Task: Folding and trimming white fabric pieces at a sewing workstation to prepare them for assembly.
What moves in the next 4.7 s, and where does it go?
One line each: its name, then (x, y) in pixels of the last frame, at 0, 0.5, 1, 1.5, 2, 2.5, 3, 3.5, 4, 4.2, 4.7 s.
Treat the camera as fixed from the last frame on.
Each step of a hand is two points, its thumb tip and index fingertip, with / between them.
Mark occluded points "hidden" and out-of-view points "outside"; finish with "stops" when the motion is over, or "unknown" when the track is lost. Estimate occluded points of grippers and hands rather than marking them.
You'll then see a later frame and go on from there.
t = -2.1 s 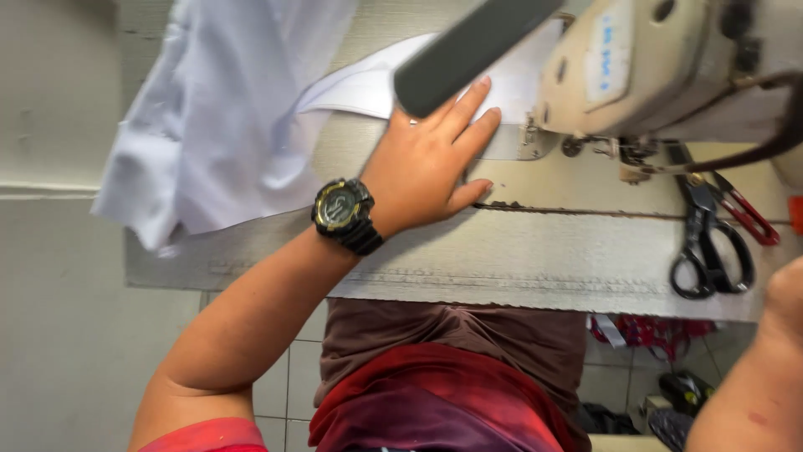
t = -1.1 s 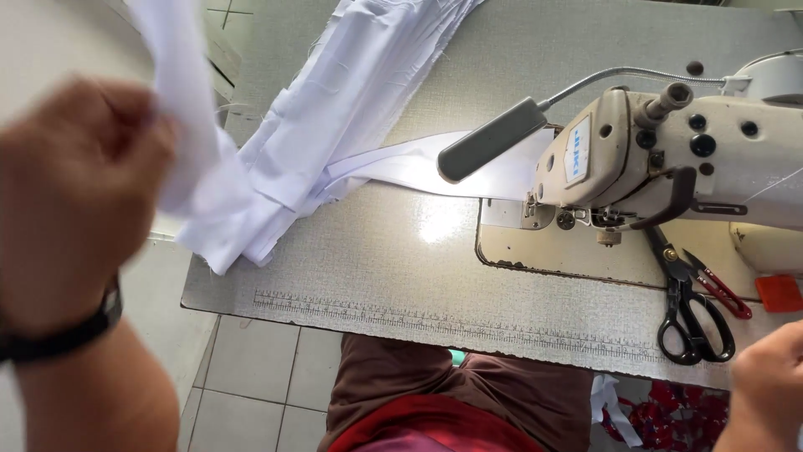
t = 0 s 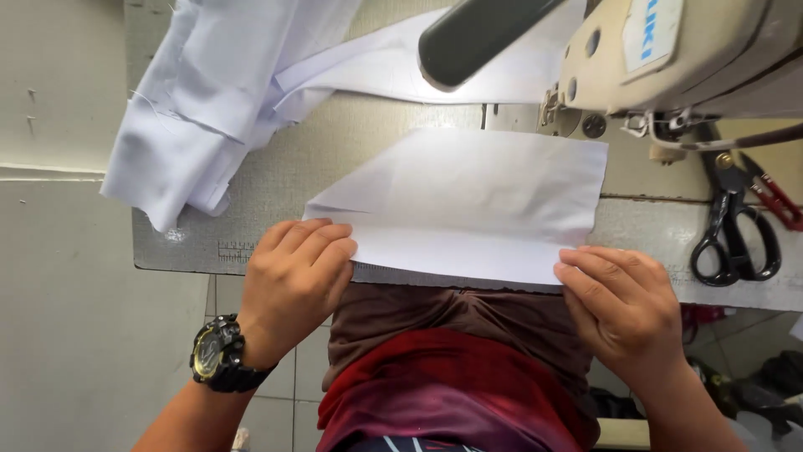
white folded fabric piece: (458, 207) (456, 206) (458, 212) (451, 208) (451, 208) (446, 197) (424, 177) (419, 166) (422, 164) (419, 160) (425, 152)
left hand: (341, 246)/(349, 252) (352, 251)/(349, 247) (358, 229)/(348, 226) (546, 322)/(560, 243) (549, 324)/(566, 249) (537, 328)/(557, 243) (528, 307)/(538, 217) (525, 297)/(534, 205) (526, 300)/(534, 206) (525, 296)/(534, 200) (529, 288)/(537, 189)
right hand: (567, 272)/(559, 274) (578, 270)/(575, 257) (568, 245)/(577, 226) (570, 243)/(577, 224) (614, 202)/(573, 181) (606, 194)/(568, 174) (583, 176)/(554, 137) (593, 165)/(561, 125) (595, 155)/(560, 122) (596, 156)/(565, 119) (562, 182)/(554, 171)

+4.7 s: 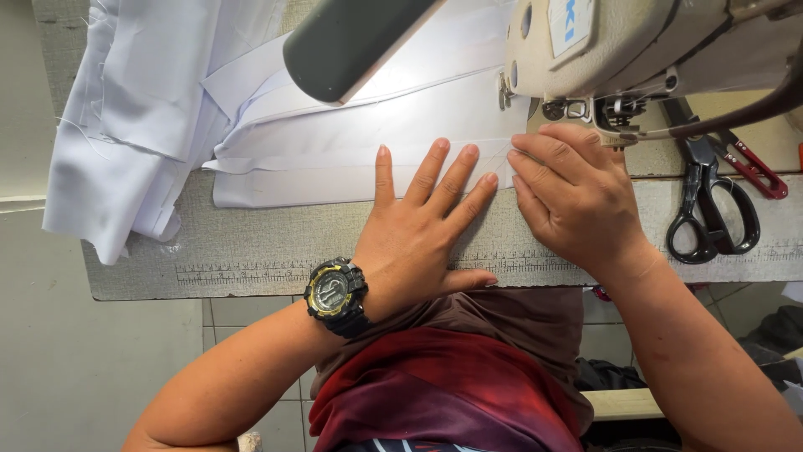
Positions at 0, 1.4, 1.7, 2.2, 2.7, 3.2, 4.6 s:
left hand: (496, 283)/(493, 177) (466, 170)/(482, 154) (465, 170)/(482, 158) (460, 170)/(478, 160) (451, 170)/(466, 168) stops
right hand: (518, 168)/(509, 156) (521, 177)/(517, 173) (519, 178)/(515, 175) (507, 174)/(507, 163) (520, 139)/(519, 147) (591, 136)/(580, 123) (515, 168)/(508, 150)

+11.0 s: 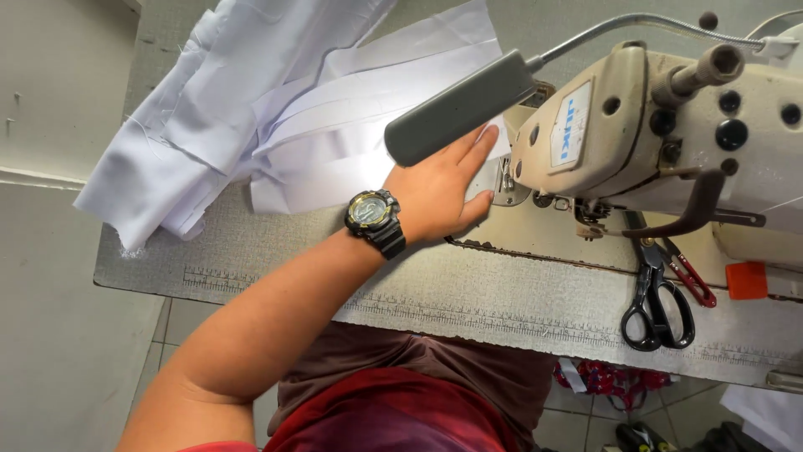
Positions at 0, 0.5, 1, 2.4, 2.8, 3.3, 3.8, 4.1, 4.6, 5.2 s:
white folded fabric piece: (351, 161) (341, 175) (404, 284) (376, 294) (387, 282) (381, 283) (377, 285) (378, 286) (379, 289) (381, 296)
white folded fabric piece: (389, 78) (364, 70) (331, 193) (311, 187) (324, 193) (325, 191) (325, 192) (326, 193) (327, 197) (333, 200)
large black scissors: (652, 286) (652, 286) (652, 286) (506, 367) (528, 415) (487, 390) (485, 386) (486, 386) (482, 378) (478, 365)
left hand: (484, 193)/(491, 130) (489, 98)/(461, 41) (432, 291)/(444, 259) (413, 297)/(412, 246) (417, 302)/(389, 214) (417, 306)/(391, 216) (415, 306)/(391, 217) (415, 309)/(391, 220) (415, 309)/(391, 222) (416, 322)/(391, 227)

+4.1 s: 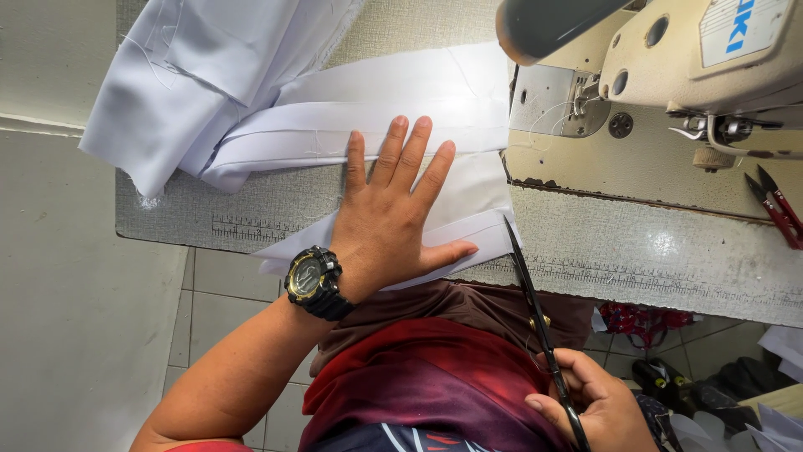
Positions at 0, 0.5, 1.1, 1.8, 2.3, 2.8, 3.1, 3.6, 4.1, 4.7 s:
white folded fabric piece: (433, 226) (434, 229) (436, 237) (434, 239) (435, 245) (436, 244) (435, 245) (435, 246) (438, 253) (438, 256)
white folded fabric piece: (370, 116) (371, 121) (377, 125) (371, 142) (370, 159) (362, 176) (363, 180) (356, 184) (356, 197) (355, 188)
large black scissors: (542, 329) (539, 321) (536, 308) (531, 301) (533, 305) (523, 288) (522, 288) (517, 285) (513, 277) (559, 298)
narrow white fabric strip: hidden hidden hidden hidden (524, 235) (524, 235) (524, 235) (524, 235) (524, 235) (564, 268)
left hand: (473, 251)/(448, 147) (474, 250)/(449, 150) (474, 264)/(449, 156) (476, 266)/(446, 166) (470, 266)/(446, 172) (473, 265)/(438, 177) (470, 265)/(437, 180) (464, 270)/(433, 187) (458, 282)/(433, 203) (456, 285)/(438, 194)
right hand: (529, 402)/(536, 358) (522, 391)/(528, 359) (519, 376)/(525, 339) (515, 363)/(521, 330) (517, 371)/(523, 334) (499, 349)/(511, 315) (497, 352)/(510, 319) (490, 349)/(501, 319) (487, 339)/(499, 315) (527, 356)/(542, 330)

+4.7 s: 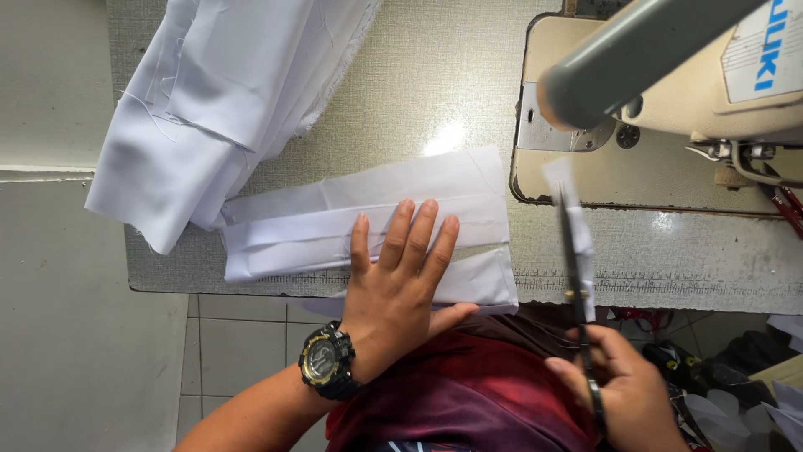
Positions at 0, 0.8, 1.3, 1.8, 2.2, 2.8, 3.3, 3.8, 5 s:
white folded fabric piece: (458, 282) (413, 274) (394, 275) (389, 277) (389, 279) (444, 225) (482, 234) (521, 246) (476, 212)
white folded fabric piece: (370, 223) (443, 133) (442, 145) (442, 145) (442, 145) (353, 48) (384, 72) stops
large black scissors: (578, 308) (649, 316) (640, 274) (643, 267) (644, 268) (714, 243) (760, 266) (705, 279) (773, 379)
narrow white fabric strip: (587, 286) (730, 256) stops
short white fabric strip: (568, 203) (674, 186) (674, 186) (674, 186) (674, 186) (686, 185) (749, 137) (749, 137) (653, 257)
left hand: (478, 308)/(453, 221) (505, 311)/(523, 206) (475, 325)/(502, 235) (461, 326)/(503, 263) (461, 331)/(500, 264) (519, 151)/(458, 87) (520, 222)/(521, 160) (521, 226)/(488, 189) (465, 207)/(456, 179)
right hand: (552, 369)/(564, 340) (666, 387)/(668, 341) (681, 341)/(660, 282) (683, 330)/(658, 281) (682, 335)/(655, 284) (708, 315)/(714, 258) (744, 318)/(750, 219) (692, 324)/(695, 249) (759, 435)/(747, 346)

